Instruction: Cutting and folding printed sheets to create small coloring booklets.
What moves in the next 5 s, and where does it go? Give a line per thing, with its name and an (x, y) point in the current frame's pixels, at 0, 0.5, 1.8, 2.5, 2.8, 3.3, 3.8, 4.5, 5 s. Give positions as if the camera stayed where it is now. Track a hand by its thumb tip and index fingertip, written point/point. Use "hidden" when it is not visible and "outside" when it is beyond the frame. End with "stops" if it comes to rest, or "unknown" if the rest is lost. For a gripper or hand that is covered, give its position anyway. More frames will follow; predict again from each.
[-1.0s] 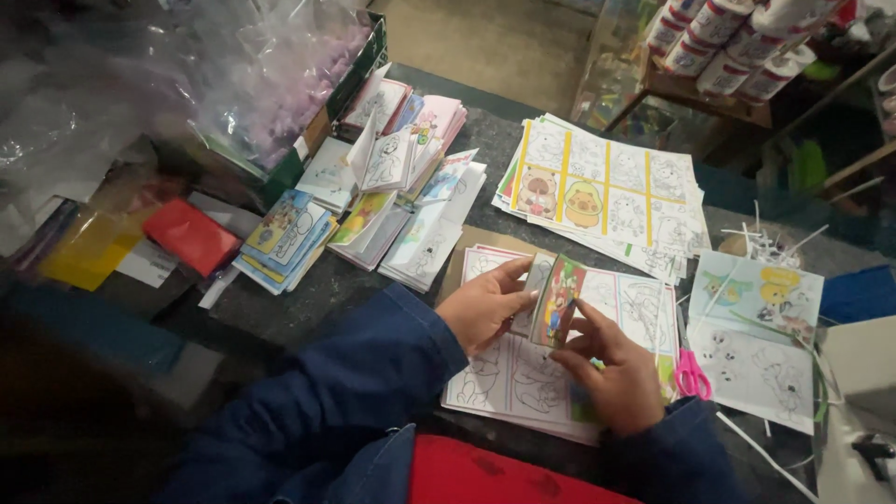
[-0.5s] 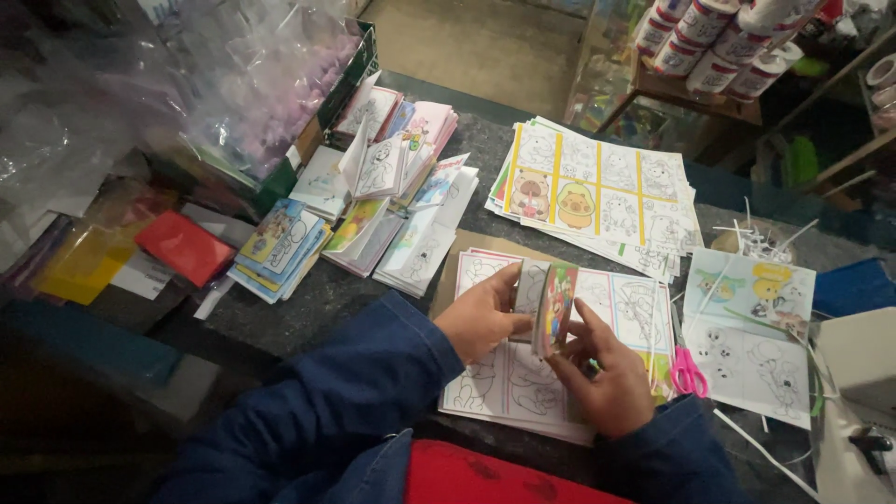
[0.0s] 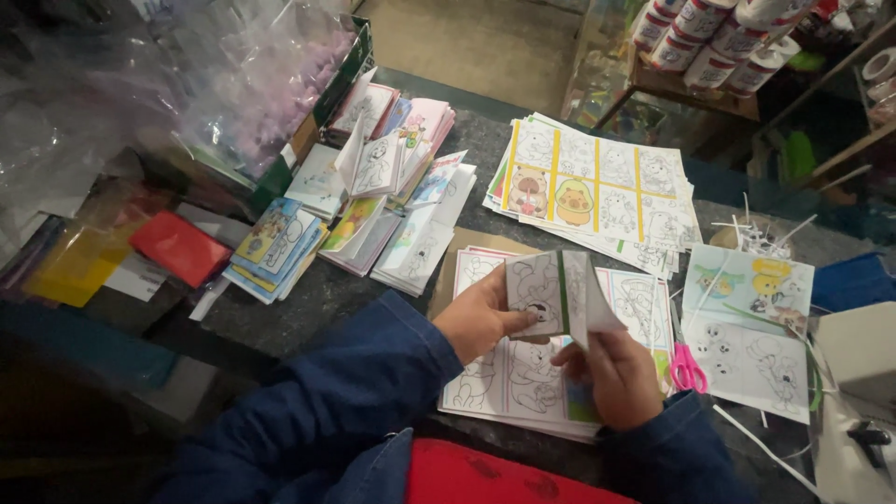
green-bordered folded Mario coloring sheet: (563, 294) (575, 303) (596, 306) (593, 315) (592, 317) (594, 311) (589, 293) (567, 312) (582, 296)
left hand: (535, 323)/(545, 272) (539, 333)/(552, 289) (535, 306)/(551, 269) (540, 337)/(546, 306) (546, 367)/(556, 295) (544, 338)/(557, 299) (539, 309)/(546, 309) (520, 326)/(526, 309) (523, 292)/(519, 288)
right hand: (588, 339)/(566, 348) (593, 337)/(584, 344) (618, 333)/(606, 321) (630, 323)/(605, 310) (612, 336)/(597, 323) (650, 323)/(601, 328) (620, 333)/(593, 320) (585, 360)/(586, 308) (598, 344)/(592, 308)

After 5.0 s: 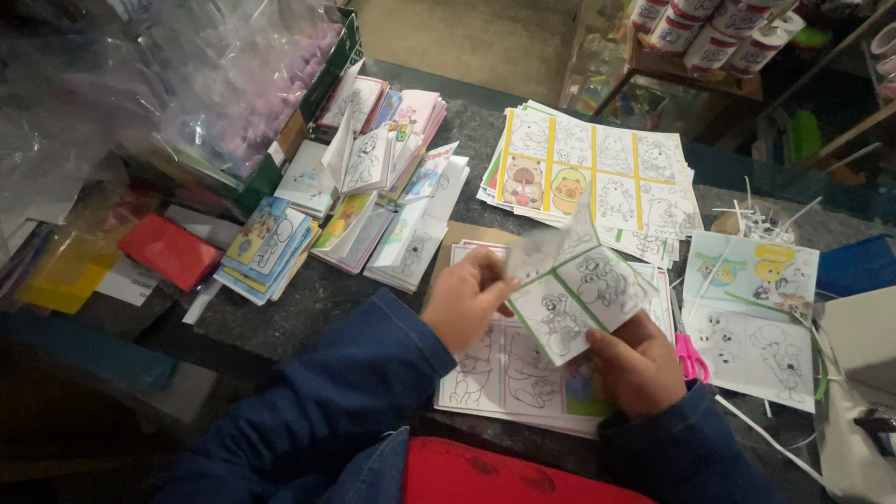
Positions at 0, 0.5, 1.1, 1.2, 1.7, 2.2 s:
green-bordered folded Mario coloring sheet: (574, 287) (556, 260) (552, 267) (552, 271) (554, 281) (555, 278)
left hand: (514, 285)/(510, 281) (507, 268)/(512, 252) (509, 271)/(515, 259) (510, 275)/(517, 261) (513, 285)/(522, 271) (514, 292)/(521, 276)
right hand: (591, 336)/(585, 299) (603, 315)/(620, 294) (602, 316)/(633, 281) (604, 316)/(631, 287) (605, 305)/(624, 314) (595, 292)/(617, 269)

